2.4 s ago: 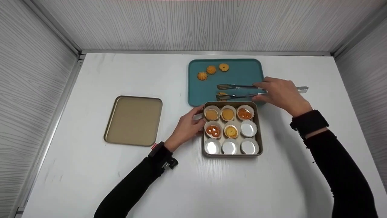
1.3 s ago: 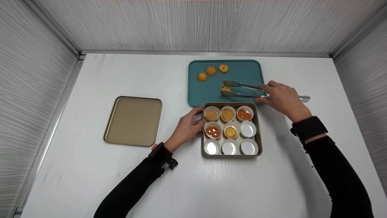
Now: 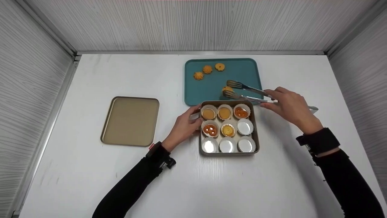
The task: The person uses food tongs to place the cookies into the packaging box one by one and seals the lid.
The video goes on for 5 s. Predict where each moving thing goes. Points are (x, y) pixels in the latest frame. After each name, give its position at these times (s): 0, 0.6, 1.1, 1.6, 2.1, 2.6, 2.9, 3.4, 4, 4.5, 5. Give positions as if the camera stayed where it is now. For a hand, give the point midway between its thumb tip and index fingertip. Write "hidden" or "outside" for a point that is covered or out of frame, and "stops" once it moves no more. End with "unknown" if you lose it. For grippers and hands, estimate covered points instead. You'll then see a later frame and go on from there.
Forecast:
metal food tongs: (270, 98) (285, 113) (294, 122) (299, 123) (294, 124) (293, 124) (290, 119) (276, 92) (261, 78) (251, 76) (248, 75)
round golden cookie: (227, 91) (238, 104) (243, 117) (246, 124) (245, 126) (242, 128) stops
right hand: (260, 97) (275, 112) (281, 121) (283, 122) (280, 123) (278, 122) (275, 117) (272, 89) (257, 76) (247, 74) (243, 74)

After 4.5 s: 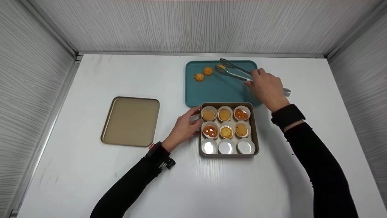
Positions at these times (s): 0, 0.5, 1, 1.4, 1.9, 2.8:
metal food tongs: (252, 78) (249, 77) (249, 77) (252, 78) (258, 82) (262, 104)
ring-shaped golden cookie: (221, 68) (221, 68) (223, 66) (224, 66) (227, 66) (222, 91)
right hand: (247, 77) (244, 76) (245, 75) (247, 75) (253, 81) (256, 105)

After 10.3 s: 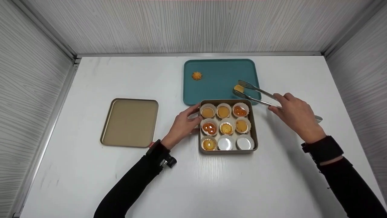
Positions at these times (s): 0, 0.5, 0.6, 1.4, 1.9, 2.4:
metal food tongs: (276, 102) (276, 101) (277, 101) (281, 102) (280, 110) (278, 124)
swirled golden cookie: (239, 89) (241, 89) (242, 88) (244, 86) (238, 95) (231, 118)
right hand: (269, 100) (269, 98) (270, 99) (274, 103) (274, 108) (272, 123)

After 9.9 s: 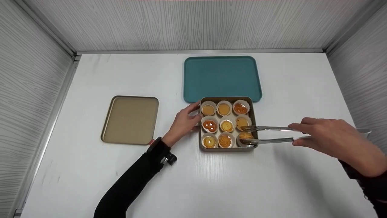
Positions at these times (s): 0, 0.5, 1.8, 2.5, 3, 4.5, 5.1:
metal food tongs: (304, 134) (298, 132) (301, 110) (301, 111) (299, 112) (297, 115) (297, 115)
left hand: (199, 105) (199, 105) (199, 105) (199, 105) (199, 105) (176, 99) (118, 100)
right hand: (290, 136) (283, 134) (297, 109) (295, 106) (292, 112) (276, 109) (275, 109)

